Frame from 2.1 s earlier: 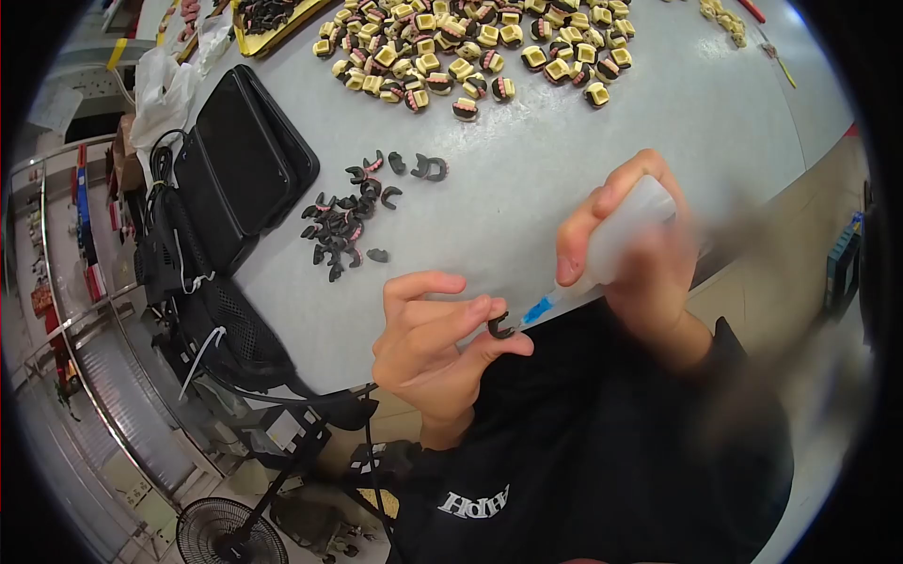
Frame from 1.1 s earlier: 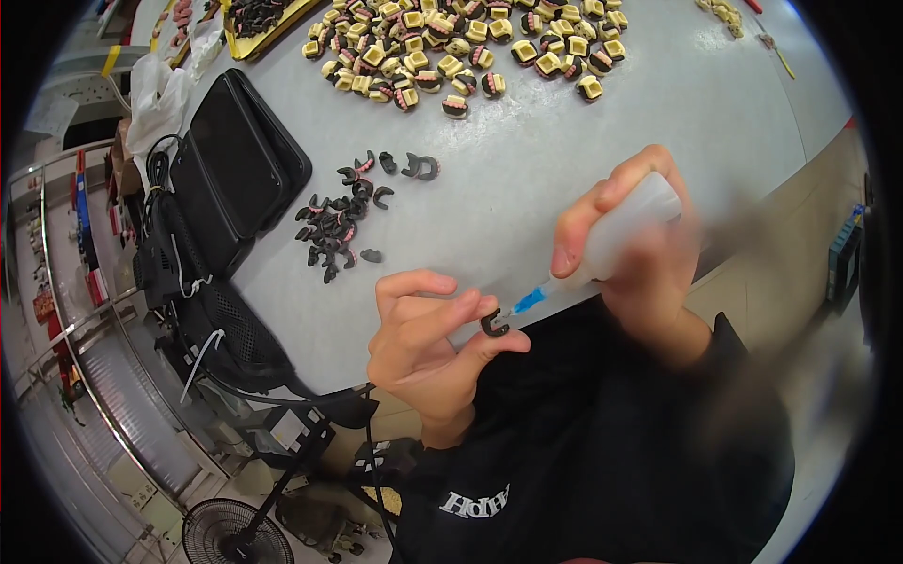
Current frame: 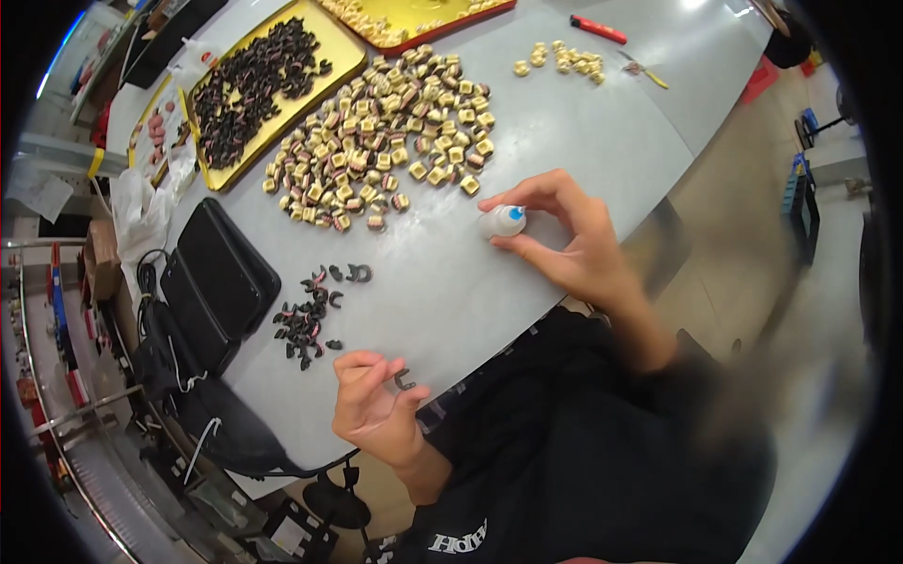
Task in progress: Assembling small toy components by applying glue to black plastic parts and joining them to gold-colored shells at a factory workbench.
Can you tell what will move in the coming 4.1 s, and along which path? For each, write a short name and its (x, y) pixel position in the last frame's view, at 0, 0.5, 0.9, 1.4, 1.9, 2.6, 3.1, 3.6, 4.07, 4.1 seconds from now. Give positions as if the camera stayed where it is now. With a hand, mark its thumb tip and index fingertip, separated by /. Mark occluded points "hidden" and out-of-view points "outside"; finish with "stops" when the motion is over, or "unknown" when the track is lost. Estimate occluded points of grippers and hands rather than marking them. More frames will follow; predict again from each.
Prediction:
black U-shaped plastic part: (404, 379) (404, 376) (417, 378) (422, 389) (418, 399) (435, 368) (445, 334) hidden hidden hidden
cream-gold toy shell: hidden hidden (634, 216) (434, 380) (425, 392) (447, 364) (453, 333) (454, 378) hidden hidden
left hand: (439, 384)/(382, 363) (439, 380)/(390, 361) (446, 379)/(401, 363) (449, 388)/(409, 384) (447, 393)/(413, 394) (434, 402)/(382, 384) (424, 408)/(387, 385) (445, 371)/(442, 357) (436, 372)/(442, 356) (437, 370)/(441, 356)
right hand: (506, 251)/(512, 202) (519, 61)/(536, 52) (630, 245)/(653, 208) (451, 388)/(444, 368) (437, 396)/(433, 374) (453, 365)/(413, 353) (465, 335)/(432, 330) (458, 387)/(417, 308) (459, 383)/(419, 327) (459, 382)/(419, 329)

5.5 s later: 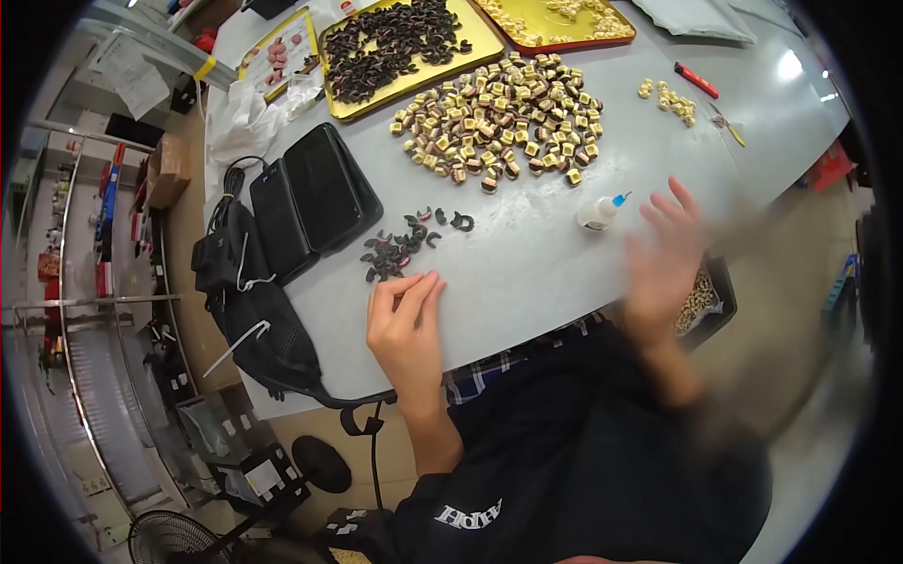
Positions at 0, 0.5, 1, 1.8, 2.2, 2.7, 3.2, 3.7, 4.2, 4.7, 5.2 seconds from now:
glue bottle with blue needle tip: (597, 214) (625, 212) (598, 220) (572, 252) (570, 253) (573, 250) (570, 253) (604, 229) (608, 208) stops
black U-shaped plastic part: hidden (472, 290) (489, 315) (500, 318) (500, 319) (500, 317) (499, 317) (495, 312) (486, 318) (484, 317) (499, 327)
cream-gold toy shell: hidden hidden hidden hidden hidden hidden hidden hidden hidden (689, 118) (644, 187)
left hand: (435, 289)/(430, 274) (481, 301)/(472, 281) (511, 334)/(459, 278) (527, 351)/(481, 291) (527, 353)/(483, 295) (528, 352)/(484, 295) (529, 351)/(482, 291) (523, 348)/(470, 287) (505, 341)/(452, 287) (507, 335)/(455, 284) (522, 345)/(482, 294)
right hand: (640, 233)/(667, 200) (616, 227)/(622, 186) (614, 210)/(591, 195) (582, 250)/(569, 234) (577, 253)/(567, 235) (584, 249)/(572, 232) (580, 253)/(572, 238) (617, 229)/(611, 208) (614, 229)/(631, 194) (695, 125)/(703, 116) (621, 313)/(626, 279)

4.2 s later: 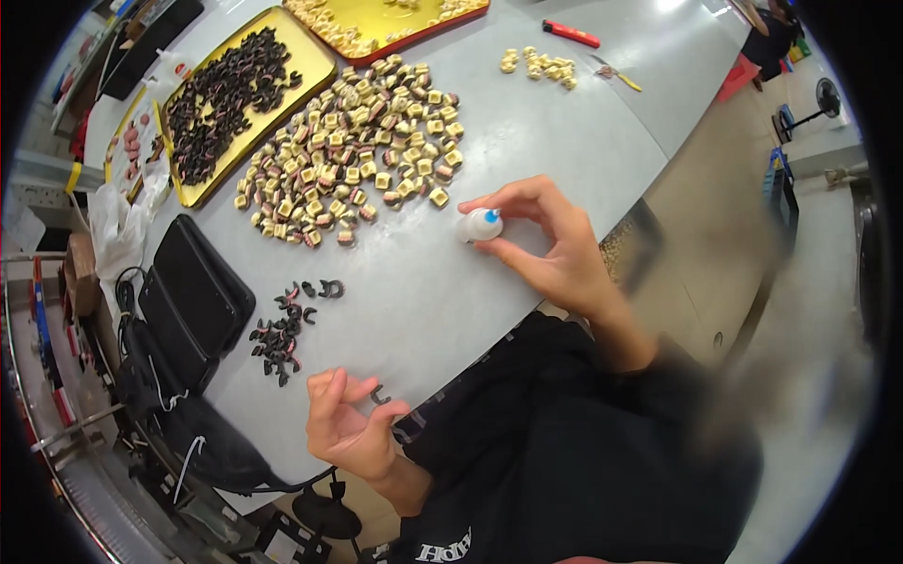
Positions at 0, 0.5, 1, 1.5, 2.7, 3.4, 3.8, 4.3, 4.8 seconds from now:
black U-shaped plastic part: (380, 395) (379, 393) (397, 398) (398, 416) (411, 358) (405, 407) (365, 244) stops
cream-gold toy shell: hidden (563, 78) (521, 179) (412, 408) (419, 357) (413, 404) (369, 241) stops
black U-shaped plastic part: hidden hidden hidden hidden hidden (289, 367) (289, 367) (306, 372) (355, 360)
left hand: (415, 399)/(338, 369) (415, 393)/(340, 365) (434, 398)/(369, 368) (443, 423)/(382, 398) (372, 410)/(332, 389) (426, 403)/(412, 385) (310, 381)/(291, 372) (315, 383)/(299, 388) (360, 363)/(340, 351)
right hand: (496, 244)/(504, 201) (571, 85)/(579, 72) (523, 351)/(515, 320) (435, 406)/(416, 392) (434, 366)/(397, 335) (429, 404)/(400, 349) (406, 320)/(388, 283) (484, 335)/(505, 310) (507, 238)/(532, 185)

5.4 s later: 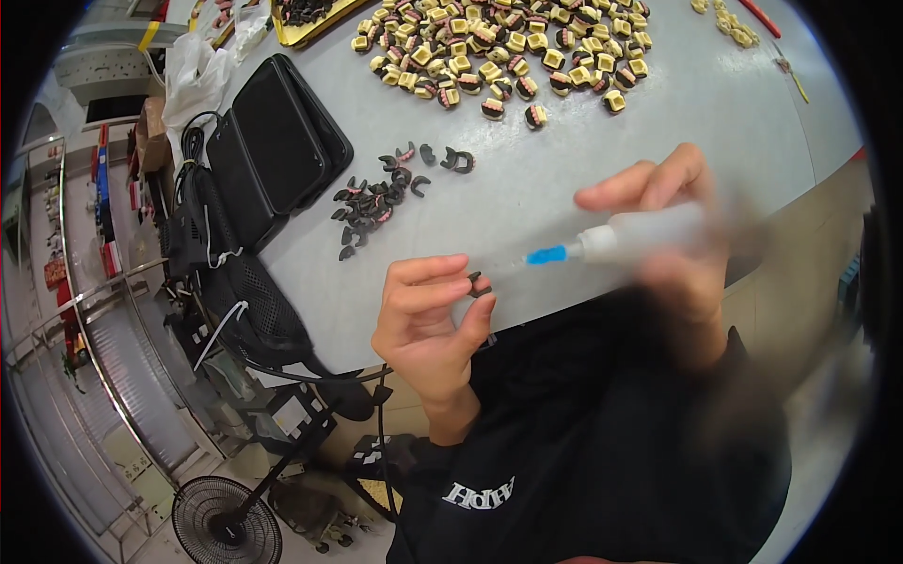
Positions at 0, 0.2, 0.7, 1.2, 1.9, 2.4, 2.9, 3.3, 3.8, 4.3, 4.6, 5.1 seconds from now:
glue bottle with blue needle tip: (638, 235) (638, 203) (600, 222) (598, 224) (613, 220) (603, 221) (677, 179) (645, 166) (663, 169) stops
black U-shaped plastic part: (478, 285) (481, 299) (495, 308) (498, 308) (496, 306) (500, 304) (481, 302) (474, 304) (477, 306) (486, 303) (493, 311) (491, 333)
cream-gold toy shell: hidden hidden hidden hidden hidden hidden hidden hidden hidden (747, 34) (733, 344) (505, 325)
left hand: (495, 293)/(455, 282) (507, 309)/(463, 296) (528, 319)/(476, 307) (530, 320)/(479, 309) (531, 321)/(479, 309) (534, 317)/(485, 303) (514, 311)/(459, 302) (494, 315)/(448, 297) (500, 310)/(457, 297) (511, 303)/(469, 296) (522, 313)/(475, 307) (520, 339)/(477, 330)
right hand: (625, 261)/(635, 180) (651, 203)/(624, 156) (626, 215)/(591, 185) (638, 219)/(590, 187) (652, 220)/(606, 186) (650, 215)/(603, 182) (673, 193)/(685, 142) (634, 193)/(642, 141) (741, 31)/(737, 11) (742, 23)/(741, 8) (716, 365)/(754, 343) (525, 324)/(513, 304)

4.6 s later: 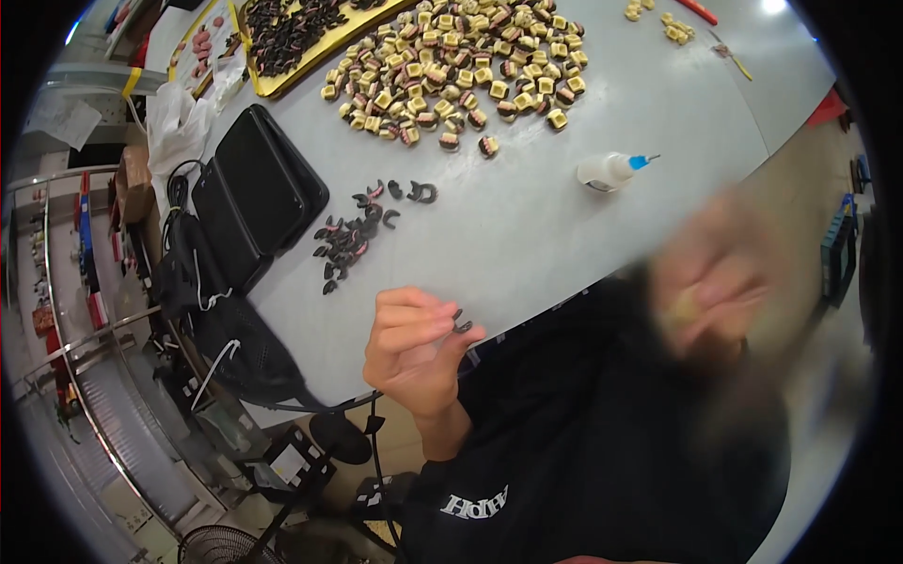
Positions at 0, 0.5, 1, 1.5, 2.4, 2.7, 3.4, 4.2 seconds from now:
glue bottle with blue needle tip: (605, 172) (605, 172) (605, 172) (605, 172) (605, 172) (605, 172) (605, 172) (588, 201)
black U-shaped plastic part: (461, 321) (464, 341) (465, 316) (491, 260) (479, 309) (474, 260) (458, 145) (458, 145)
cream-gold toy shell: (684, 306) (475, 333) (476, 320) (500, 259) (476, 317) (473, 265) (462, 142) (462, 142)
black U-shaped plastic part: (330, 286) (330, 286) (330, 286) (330, 286) (330, 286) (330, 286) (334, 300) (406, 319)
left hand: (491, 324)/(446, 322) (492, 346)/(451, 343) (495, 339)/(458, 326) (460, 335)/(449, 321) (477, 318)/(470, 297) (345, 321)/(315, 302) (344, 301)/(333, 297) (404, 332)/(400, 296)
right hand: (672, 328)/(701, 297) (493, 331)/(480, 315) (476, 323)/(453, 298) (514, 268)/(466, 250) (488, 327)/(476, 275) (493, 225)/(485, 195) (641, 238)/(681, 224) (592, 210)/(591, 153)

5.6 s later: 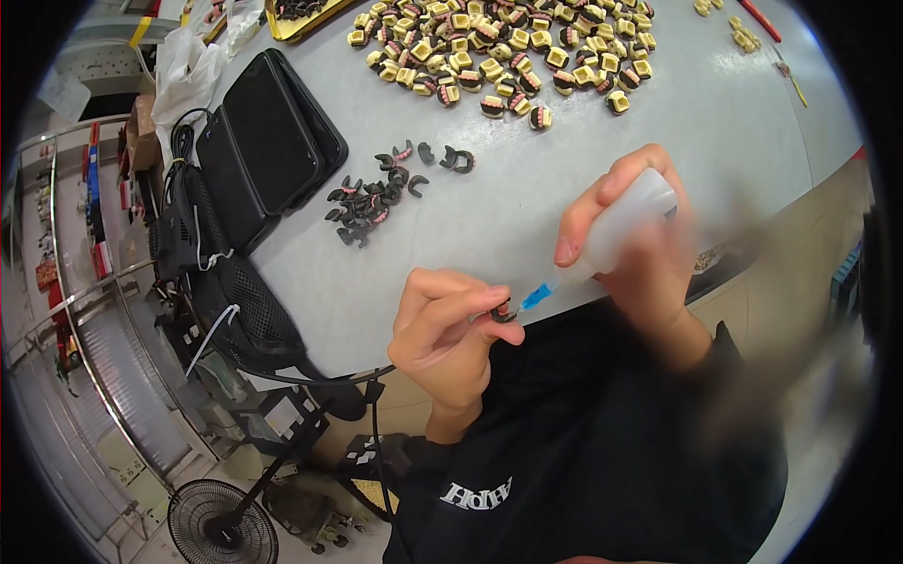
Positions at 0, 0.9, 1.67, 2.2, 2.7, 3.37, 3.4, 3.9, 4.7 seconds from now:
glue bottle with blue needle tip: (617, 228) (625, 229) (631, 228) (635, 227) (696, 185) (650, 162) stops
cream-gold toy shell: hidden hidden hidden hidden hidden hidden hidden (736, 50) (534, 306)

